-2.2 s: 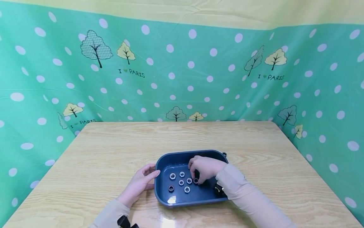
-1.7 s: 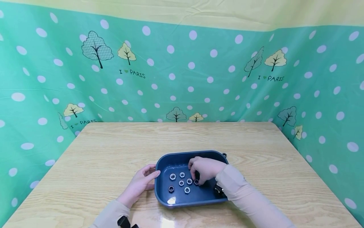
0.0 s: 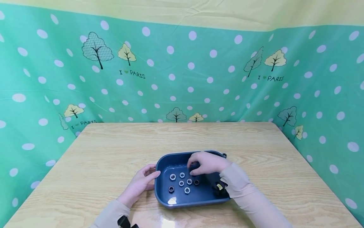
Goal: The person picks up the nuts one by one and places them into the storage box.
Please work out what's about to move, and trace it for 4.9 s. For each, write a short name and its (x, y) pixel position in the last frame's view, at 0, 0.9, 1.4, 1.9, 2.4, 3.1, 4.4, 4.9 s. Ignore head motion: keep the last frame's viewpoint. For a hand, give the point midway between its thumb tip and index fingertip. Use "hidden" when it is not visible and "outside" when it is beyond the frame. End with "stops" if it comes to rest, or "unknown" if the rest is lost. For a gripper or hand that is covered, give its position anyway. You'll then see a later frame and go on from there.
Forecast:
right hand: (187, 173) (198, 160) (210, 156) (221, 153) (225, 152) (224, 154) (224, 157) (224, 157)

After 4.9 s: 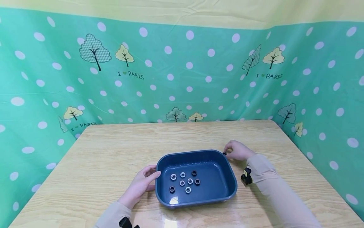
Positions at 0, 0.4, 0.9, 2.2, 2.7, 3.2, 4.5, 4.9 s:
black hex nut: (225, 153) (225, 153) (226, 152) (230, 144) (225, 139) (211, 139) (188, 157) (192, 165)
right hand: (224, 156) (224, 156) (226, 154) (230, 146) (224, 141) (210, 141) (186, 160) (190, 168)

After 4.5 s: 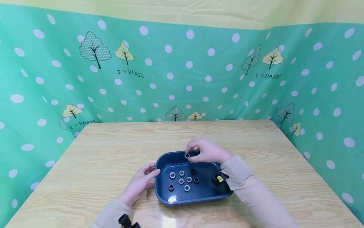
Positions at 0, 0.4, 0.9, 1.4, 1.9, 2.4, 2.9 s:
black hex nut: (187, 156) (191, 164) (198, 170) (201, 171) stops
right hand: (185, 159) (190, 166) (197, 172) (201, 173) (201, 173) (201, 174) (205, 158)

